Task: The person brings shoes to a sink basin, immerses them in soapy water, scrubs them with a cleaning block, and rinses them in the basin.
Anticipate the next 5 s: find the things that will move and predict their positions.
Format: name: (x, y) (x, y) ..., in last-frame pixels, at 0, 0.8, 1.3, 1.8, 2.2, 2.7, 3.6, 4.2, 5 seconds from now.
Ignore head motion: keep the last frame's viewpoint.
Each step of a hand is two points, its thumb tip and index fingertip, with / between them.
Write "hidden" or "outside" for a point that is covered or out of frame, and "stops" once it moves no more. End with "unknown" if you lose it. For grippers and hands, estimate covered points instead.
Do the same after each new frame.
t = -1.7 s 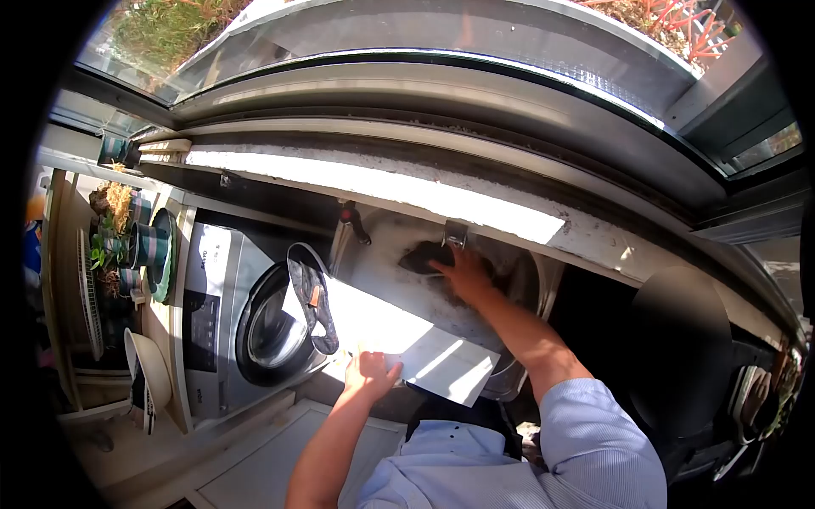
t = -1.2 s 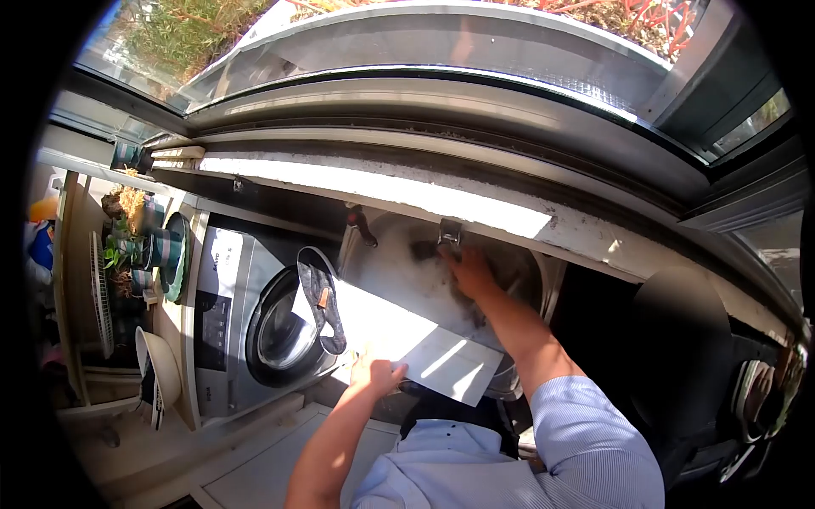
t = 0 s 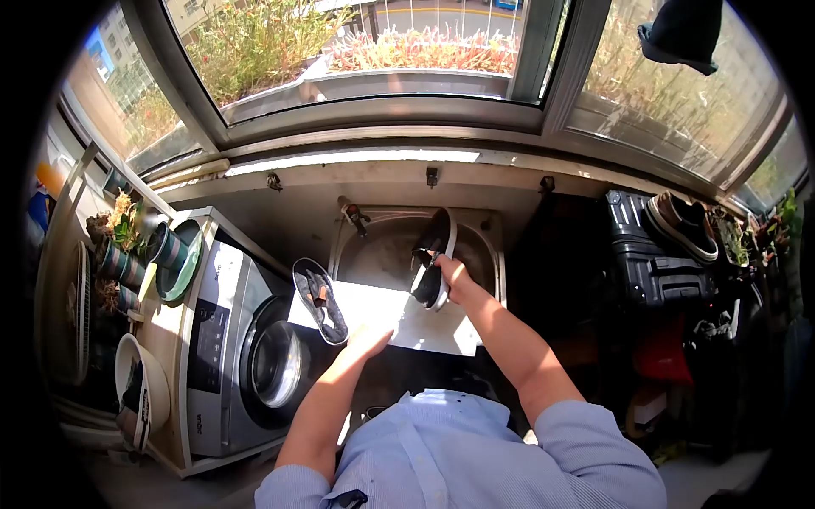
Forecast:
black slip-on shoe with white sole edge: (433, 258) (398, 299) (410, 290) (392, 284) (396, 288) (413, 283) (406, 291) (411, 286) (414, 286)
black slip-on shoe with white sole edge: (320, 300) (320, 300) (340, 295) (337, 289) stops
white rectangular board: (388, 317) (386, 318) (413, 309) stops
brown wooden scrubbing block: hidden hidden hidden hidden hidden (449, 281) (427, 258) (409, 288) (404, 302)
left hand: (394, 330)/(387, 327) (377, 327)/(376, 322) (390, 316)/(387, 310) (370, 310)/(369, 306) (384, 321)/(377, 318) (404, 327)/(393, 307) (401, 333)/(381, 314) stops
right hand: (434, 260)/(431, 260) (466, 301)/(481, 297) (492, 279)/(499, 279) (498, 279)/(508, 280) (497, 270)/(501, 264) (445, 285)/(447, 281) (421, 275)/(422, 258) (415, 308)/(409, 291) (413, 319)/(406, 307)

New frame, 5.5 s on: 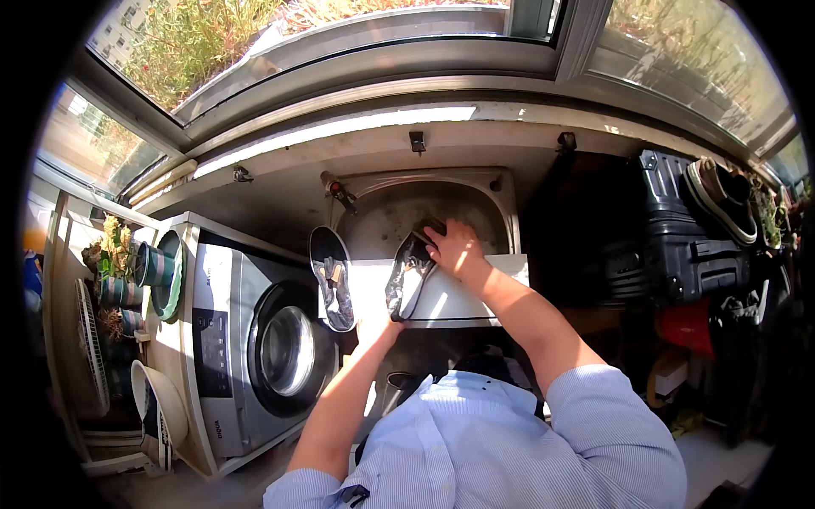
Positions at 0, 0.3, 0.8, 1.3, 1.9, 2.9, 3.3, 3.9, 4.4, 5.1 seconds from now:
black slip-on shoe with white sole edge: (411, 270) (416, 262) (412, 267) (409, 272) (418, 267) (447, 294) (424, 292) (434, 288) (431, 283) (421, 282)
brown wooden scrubbing block: (430, 230) (403, 278) (425, 229) (430, 228) (463, 263) (505, 272) (473, 273) (441, 305) (450, 292) (440, 262)
right hand: (422, 259)/(422, 242) (409, 301)/(399, 281) (414, 258)/(412, 238) (424, 243)/(426, 223) (455, 280)/(469, 256) (497, 288)/(509, 267) (466, 300)/(472, 275) (439, 327)/(435, 306) (447, 313)/(442, 289) (442, 285)/(443, 262)

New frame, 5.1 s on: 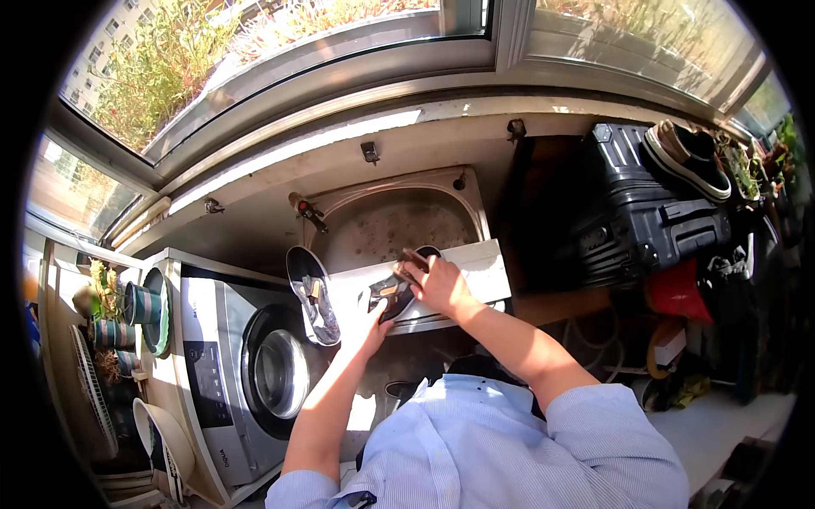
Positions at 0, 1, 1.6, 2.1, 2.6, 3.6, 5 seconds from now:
brown wooden scrubbing block: (411, 266) (385, 294) (413, 256) (381, 293) (424, 249) (390, 286) (470, 258)
left hand: (393, 324)/(387, 299) (393, 328)/(386, 305) (392, 329)/(386, 307) (392, 329)/(387, 307) (394, 324)/(389, 302) (388, 329)/(383, 311) (371, 324)/(369, 312)
right hand: (416, 288)/(414, 265) (389, 314)/(388, 293) (409, 275)/(411, 251) (388, 310)/(386, 289) (426, 270)/(425, 248) (394, 306)/(389, 283) (466, 277)/(481, 240)

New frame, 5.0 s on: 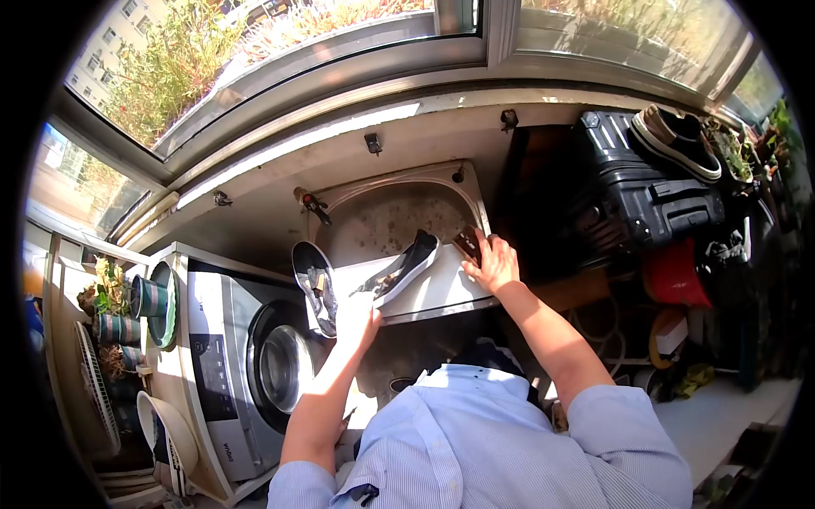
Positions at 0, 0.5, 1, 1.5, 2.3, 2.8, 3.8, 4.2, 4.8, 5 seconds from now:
black slip-on shoe with white sole edge: (399, 271) (377, 277) (392, 212) (387, 232) (381, 229) (390, 242) (383, 231) (392, 236) (377, 228) (386, 233)
left hand: (376, 312)/(374, 300) (352, 277)/(352, 272) (341, 308)/(340, 300) (373, 468)/(375, 469) (400, 460)/(402, 460) (420, 475)/(421, 476) (388, 475)/(390, 474) (395, 479)/(396, 479) (388, 469)/(390, 467) (392, 471)/(395, 470)
right hand: (467, 264)/(481, 228) (396, 287)/(374, 246) (412, 225)/(391, 184) (409, 236)/(385, 220) (407, 231)/(380, 219) (409, 249)/(393, 236) (405, 234)/(380, 223) (401, 232)/(392, 218) (396, 221)/(386, 215) (407, 240)/(383, 228)

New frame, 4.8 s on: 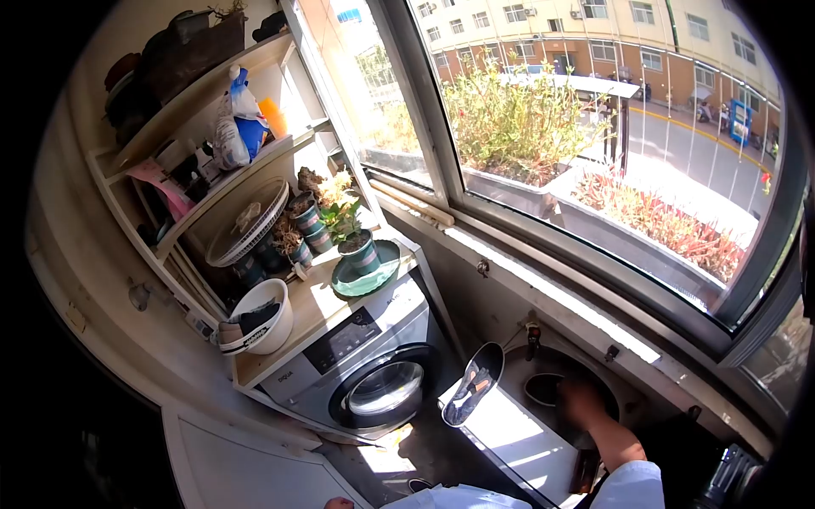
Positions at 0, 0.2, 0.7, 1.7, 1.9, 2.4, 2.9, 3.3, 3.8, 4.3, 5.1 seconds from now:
black slip-on shoe with white sole edge: (551, 392) (551, 394) (553, 396) (551, 398) (554, 394) (571, 394) (557, 414) (540, 422) (526, 418) (526, 429) (530, 428)
brown wooden scrubbing block: (585, 472) (585, 472) (585, 472) (585, 472) (585, 472) (585, 472) (585, 472) (585, 472) (585, 466) (586, 459) (566, 403)
left hand: (353, 504)/(354, 504) (353, 508)/outside outside outside (352, 508)/(351, 505) (398, 457)/(400, 454) (482, 439)/(490, 411) (500, 429)/(514, 405) (497, 431)/(497, 435) (492, 442)/(486, 422) (498, 454)/(510, 438)
right hand: (566, 400)/(565, 389) (557, 413)/(553, 389) (558, 409)/(558, 389) (559, 400)/(566, 392) (559, 409)/(562, 386) (581, 414)/(587, 380) (562, 430)/(564, 398) (548, 438)/(541, 409) (584, 454)/(605, 437) (571, 468)/(592, 451) (548, 414)/(555, 402)

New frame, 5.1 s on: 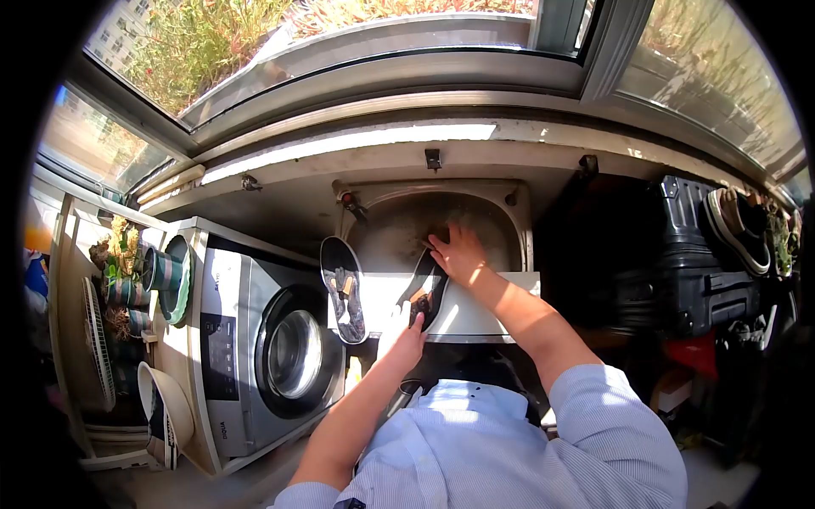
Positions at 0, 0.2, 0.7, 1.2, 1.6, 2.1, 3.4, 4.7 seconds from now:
brown wooden scrubbing block: (439, 239) (416, 299) (438, 246) (425, 262) (433, 249) (403, 316) (411, 302) (437, 261)
left hand: (422, 333)/(419, 310) (426, 334)/(421, 312) (428, 336)/(424, 317) (424, 337)/(418, 316) (425, 339)/(419, 315) (404, 341)/(400, 332) (409, 338)/(403, 339) (408, 338)/(403, 339)
right hand: (429, 262)/(427, 246) (424, 317)/(417, 300) (429, 272)/(425, 255) (423, 284)/(421, 267) (430, 263)/(429, 244) (406, 338)/(398, 322) (418, 318)/(410, 306) (434, 276)/(432, 258)

